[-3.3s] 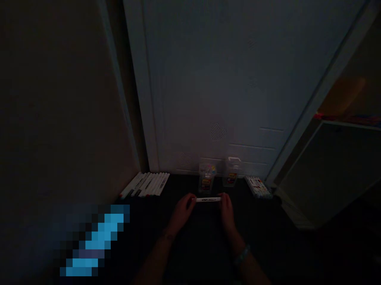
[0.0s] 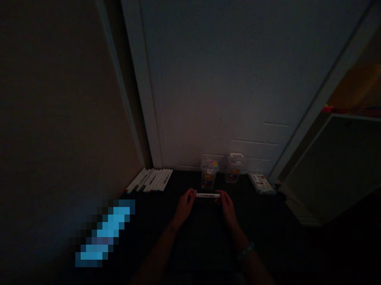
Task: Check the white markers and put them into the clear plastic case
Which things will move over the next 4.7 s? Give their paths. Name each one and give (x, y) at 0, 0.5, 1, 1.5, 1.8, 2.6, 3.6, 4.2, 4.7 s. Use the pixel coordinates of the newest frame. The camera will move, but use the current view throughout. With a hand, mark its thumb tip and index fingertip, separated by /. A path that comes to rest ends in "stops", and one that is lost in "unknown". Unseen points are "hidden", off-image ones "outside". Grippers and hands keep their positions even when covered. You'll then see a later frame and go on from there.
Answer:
right hand: (223, 193)/(217, 192) (223, 193)/(217, 194) (223, 193)/(218, 197) (223, 193)/(218, 197) (221, 194)/(217, 197) (219, 195)/(217, 196) stops

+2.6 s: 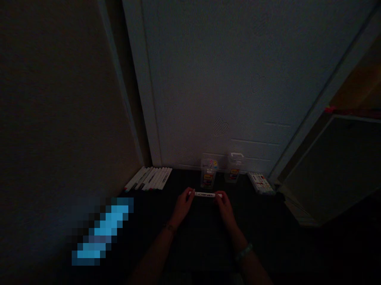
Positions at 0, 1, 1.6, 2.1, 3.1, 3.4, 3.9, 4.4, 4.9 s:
left hand: (195, 192)/(197, 195) (194, 193)/(196, 194) (200, 197)/(198, 197) (195, 194)/(197, 195) (198, 195)/(199, 196) (199, 198)/(200, 198) (201, 199)/(200, 199) (198, 197)/(199, 197) (194, 192)/(196, 194)

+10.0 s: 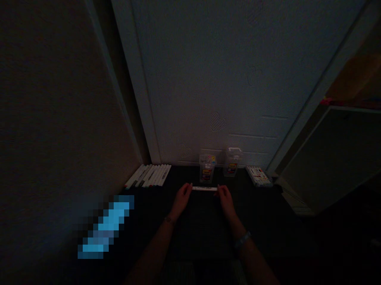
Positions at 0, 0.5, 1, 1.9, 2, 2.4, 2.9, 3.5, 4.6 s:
left hand: (193, 186)/(193, 192) (192, 186)/(194, 187) (188, 183)/(192, 185) (191, 185)/(191, 183) (191, 185)/(191, 183) (191, 186)/(191, 184) stops

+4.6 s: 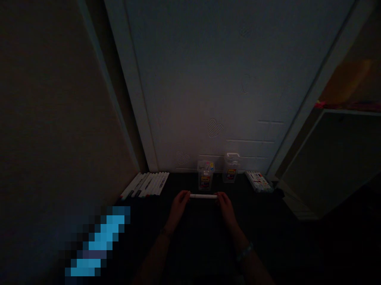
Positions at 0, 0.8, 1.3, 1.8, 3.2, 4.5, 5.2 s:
white marker with pink end: (203, 196) (204, 196) (203, 196) (204, 196) (200, 200) (208, 207) (198, 198)
left hand: (190, 193)/(191, 194) (191, 193)/(192, 195) (190, 193)/(192, 194) (191, 194)/(192, 195) (199, 200)/(199, 195) (209, 210)/(210, 206) (199, 199)/(193, 186)
right hand: (220, 194)/(216, 196) (220, 194)/(216, 195) (220, 194)/(216, 195) (220, 194)/(216, 196) (205, 208)/(201, 203) (204, 212)/(201, 207) (200, 213)/(198, 207)

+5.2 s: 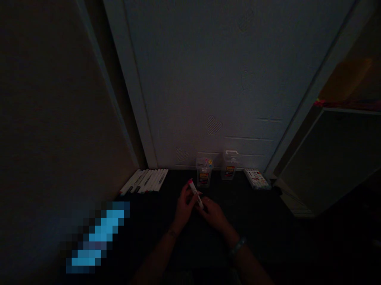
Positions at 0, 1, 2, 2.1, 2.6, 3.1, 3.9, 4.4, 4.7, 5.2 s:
white marker with pink end: (196, 195) (208, 196) (202, 204) (202, 204) (200, 204) (201, 205) (211, 194) (204, 191) stops
left hand: (197, 195)/(191, 182) (201, 203)/(206, 195) (198, 208)/(204, 203) (198, 208)/(203, 203) (199, 208)/(204, 206) (199, 208)/(204, 206) (203, 202)/(204, 196) (191, 190)/(193, 188) stops
right hand: (198, 209)/(196, 203) (215, 194)/(212, 188) (198, 209)/(196, 203) (199, 208)/(196, 203) (198, 208)/(198, 205) (198, 208)/(199, 205) (217, 191)/(215, 190) (219, 191)/(215, 190) stops

